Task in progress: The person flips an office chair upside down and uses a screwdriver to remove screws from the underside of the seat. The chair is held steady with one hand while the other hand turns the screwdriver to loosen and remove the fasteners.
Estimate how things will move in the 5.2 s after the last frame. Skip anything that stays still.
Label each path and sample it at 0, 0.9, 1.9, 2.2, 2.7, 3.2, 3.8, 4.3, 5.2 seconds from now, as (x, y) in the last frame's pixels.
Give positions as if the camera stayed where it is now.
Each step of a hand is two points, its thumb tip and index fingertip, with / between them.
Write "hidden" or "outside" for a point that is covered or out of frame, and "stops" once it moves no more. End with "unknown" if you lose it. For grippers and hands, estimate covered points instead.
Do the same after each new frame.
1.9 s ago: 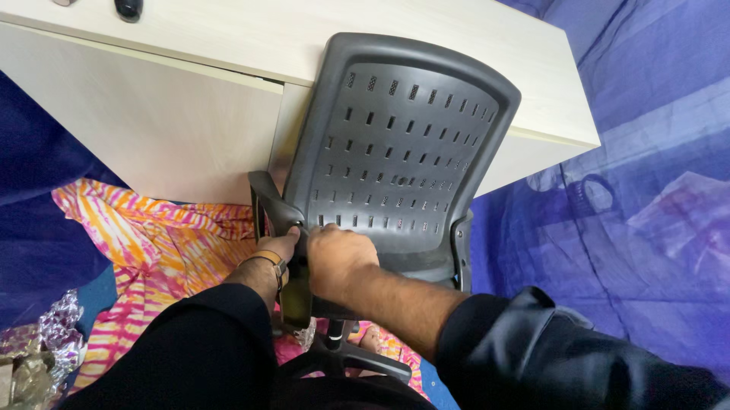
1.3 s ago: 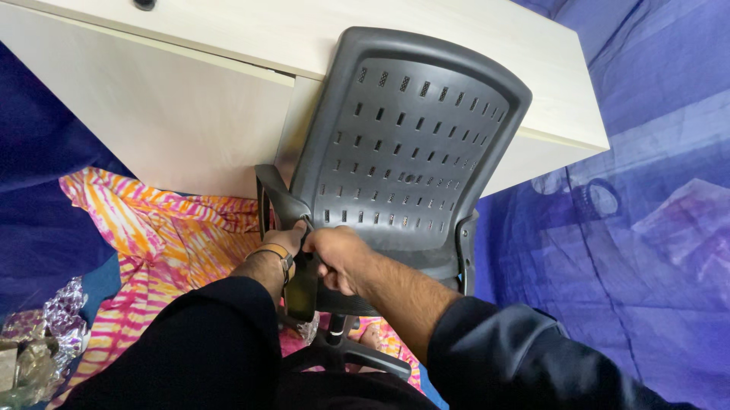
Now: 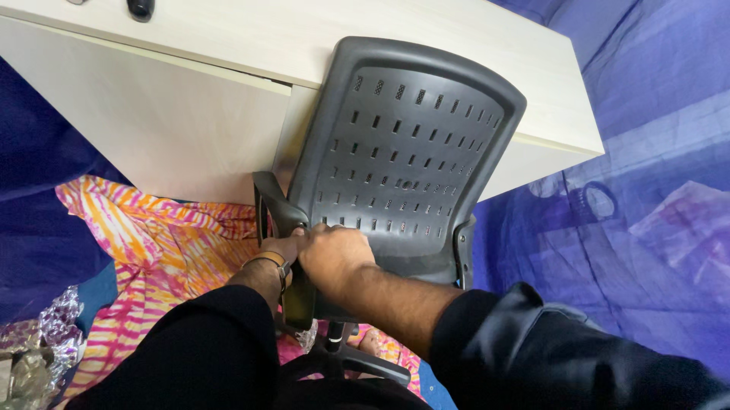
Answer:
black-handled flathead screwdriver: (308, 232) (310, 233) (314, 231) (327, 237) (324, 238) (315, 232) (325, 231) (327, 236) (315, 238)
right hand: (321, 262)/(315, 242) (331, 266)/(328, 253) (324, 247)/(330, 246) (333, 244)/(347, 228) (344, 261)/(340, 244) (332, 253)/(332, 244) (347, 253)/(340, 236) (333, 240)/(341, 240) (314, 255)/(325, 232)

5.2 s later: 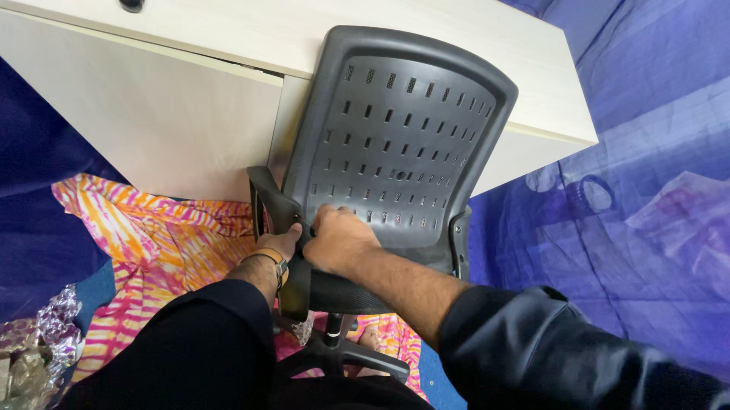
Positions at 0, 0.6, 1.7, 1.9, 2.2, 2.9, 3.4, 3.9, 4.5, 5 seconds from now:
black-handled flathead screwdriver: (313, 230) (323, 227) (309, 227) (310, 227) (325, 225) (327, 233) (317, 231) (327, 244) (368, 351) outside
left hand: (300, 223)/(274, 241) (302, 227)/(284, 241) (300, 223)/(282, 239) (300, 223)/(281, 241) (300, 224)/(277, 242) (299, 225)/(279, 244) (302, 225)/(276, 246) (298, 231)/(284, 240) (250, 313)/(243, 326) (344, 391)/(342, 386)
right hand: (312, 246)/(322, 224) (323, 227)/(329, 231) (329, 259)/(325, 237) (330, 255)/(327, 240) (323, 223)/(329, 233) (325, 235)/(322, 235) (320, 237)/(322, 240) (327, 255)/(330, 252) (377, 376)/(373, 350) outside

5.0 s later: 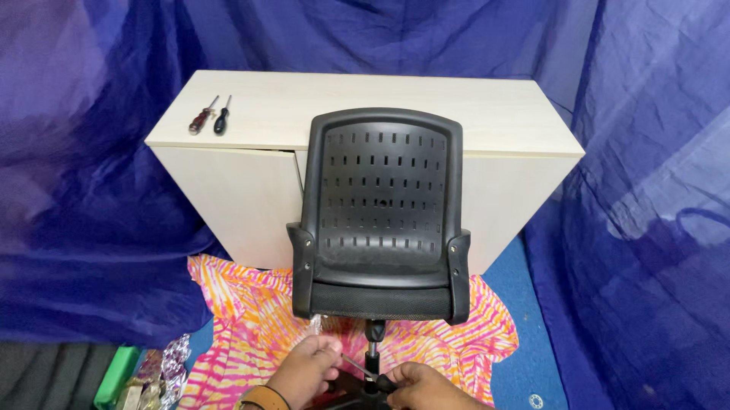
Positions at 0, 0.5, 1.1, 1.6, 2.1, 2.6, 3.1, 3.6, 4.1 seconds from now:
black-handled flathead screwdriver: (382, 382) (367, 401) outside outside (212, 403) (254, 282) (310, 237) (296, 170) (298, 174)
red-handled screwdriver: (203, 116) (203, 116) (203, 116) (203, 116) (203, 116) (203, 116) (203, 116) (217, 111) (227, 113)
left hand: (335, 350)/(338, 352) (315, 400)/(315, 396) outside outside outside (252, 302)/(263, 296) (250, 204)/(257, 205) (233, 142)/(225, 136) (232, 142)/(234, 138)
right hand: (395, 407)/(383, 393) outside outside outside outside/(216, 403) (252, 315)/(257, 285) (303, 268)/(305, 259) (287, 190)/(291, 189) (287, 193)/(292, 190)

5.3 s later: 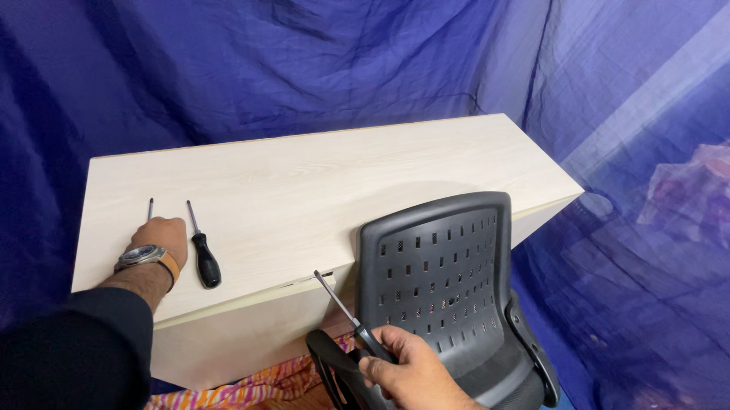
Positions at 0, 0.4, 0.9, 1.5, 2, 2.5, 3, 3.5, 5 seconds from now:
black-handled flathead screwdriver: (359, 328) (365, 326) (390, 344) outside outside outside outside (373, 380) (374, 371)
small metal screw: hidden hidden (351, 397) outside outside outside outside (375, 396) (376, 395)
small metal screw: hidden hidden (356, 378) outside outside hidden hidden hidden hidden
left hand: (167, 236)/(167, 232) (180, 221)/(180, 217) (354, 382)/(359, 371) outside outside outside outside outside outside
right hand: (364, 369)/(361, 356) (371, 365)/(368, 356) (381, 391)/(373, 376) outside outside outside outside (385, 409)/(385, 401) (384, 392)/(384, 375)

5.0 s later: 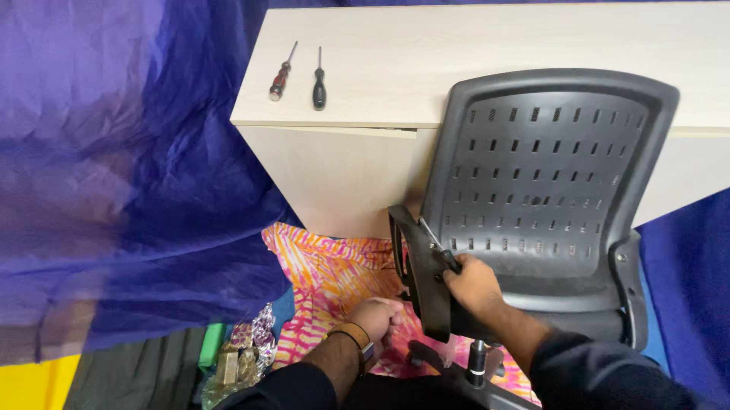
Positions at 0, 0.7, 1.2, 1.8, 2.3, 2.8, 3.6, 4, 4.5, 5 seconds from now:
black-handled flathead screwdriver: (444, 253) (452, 319) (447, 313) (441, 315) (442, 309) (452, 312) stops
small metal screw: (440, 277) (428, 286) stops
left hand: (397, 304)/(398, 310) (437, 314)/(433, 299) (438, 303)/(442, 307) (447, 301)/(454, 314) (437, 295)/(448, 305) (442, 299)/(446, 311) stops
right hand: (446, 271)/(453, 262) (461, 337)/(470, 335) (454, 318)/(452, 336) (440, 322)/(439, 325) (444, 326)/(461, 318) (447, 323)/(470, 303) (443, 309)/(469, 328) (447, 328)/(472, 324) (446, 333)/(470, 335) (445, 327)/(471, 324)

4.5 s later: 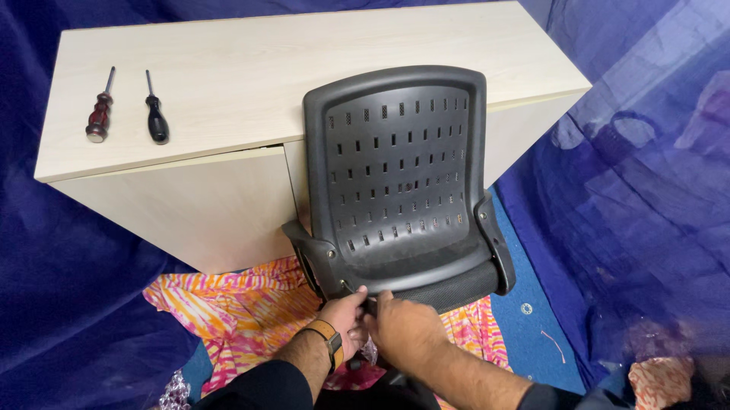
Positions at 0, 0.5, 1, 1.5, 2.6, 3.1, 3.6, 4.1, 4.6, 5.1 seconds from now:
left hand: (363, 288)/(362, 303) (364, 286)/(365, 301) (365, 285)/(365, 300) (357, 285)/(362, 300) (338, 272)/(343, 280) (337, 268)/(341, 277) (337, 268)/(342, 277) (336, 266)/(340, 277) (338, 264)/(333, 278) (339, 264)/(333, 279)
right hand: (370, 321)/(391, 314) (367, 315)/(389, 304) (370, 313)/(392, 309) (377, 321)/(387, 301) (364, 316)/(376, 313) (369, 306)/(380, 309) (377, 323)/(379, 301) (369, 310)/(380, 304) (371, 301)/(372, 309) (372, 306)/(381, 307)

